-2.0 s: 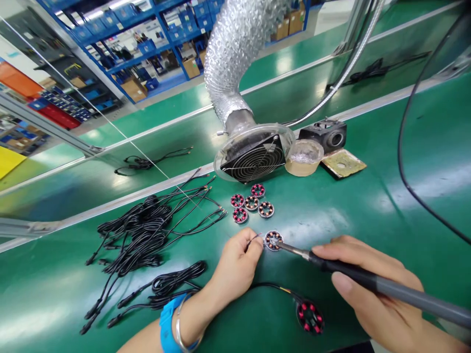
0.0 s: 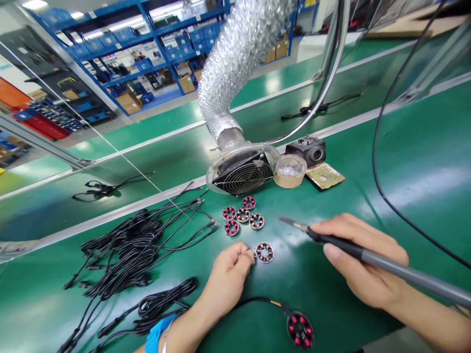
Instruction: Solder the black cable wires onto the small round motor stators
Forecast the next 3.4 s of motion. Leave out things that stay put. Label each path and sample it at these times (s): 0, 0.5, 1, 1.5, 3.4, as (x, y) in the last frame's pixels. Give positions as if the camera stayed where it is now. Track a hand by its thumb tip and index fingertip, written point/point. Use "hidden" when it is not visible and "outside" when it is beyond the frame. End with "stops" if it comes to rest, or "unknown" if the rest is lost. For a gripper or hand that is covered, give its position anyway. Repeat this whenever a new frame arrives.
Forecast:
grey soldering iron: (372, 257) (320, 260) (287, 255) (280, 259) (144, 146)
left hand: (255, 251)/(249, 266) (247, 246)/(246, 259) (253, 258)/(254, 266) (253, 255)/(258, 267) (82, 199)/(75, 184)
right hand: (327, 242)/(313, 229) (290, 243)/(282, 241) (269, 254)/(256, 242) (265, 256)/(249, 248) (139, 156)/(143, 148)

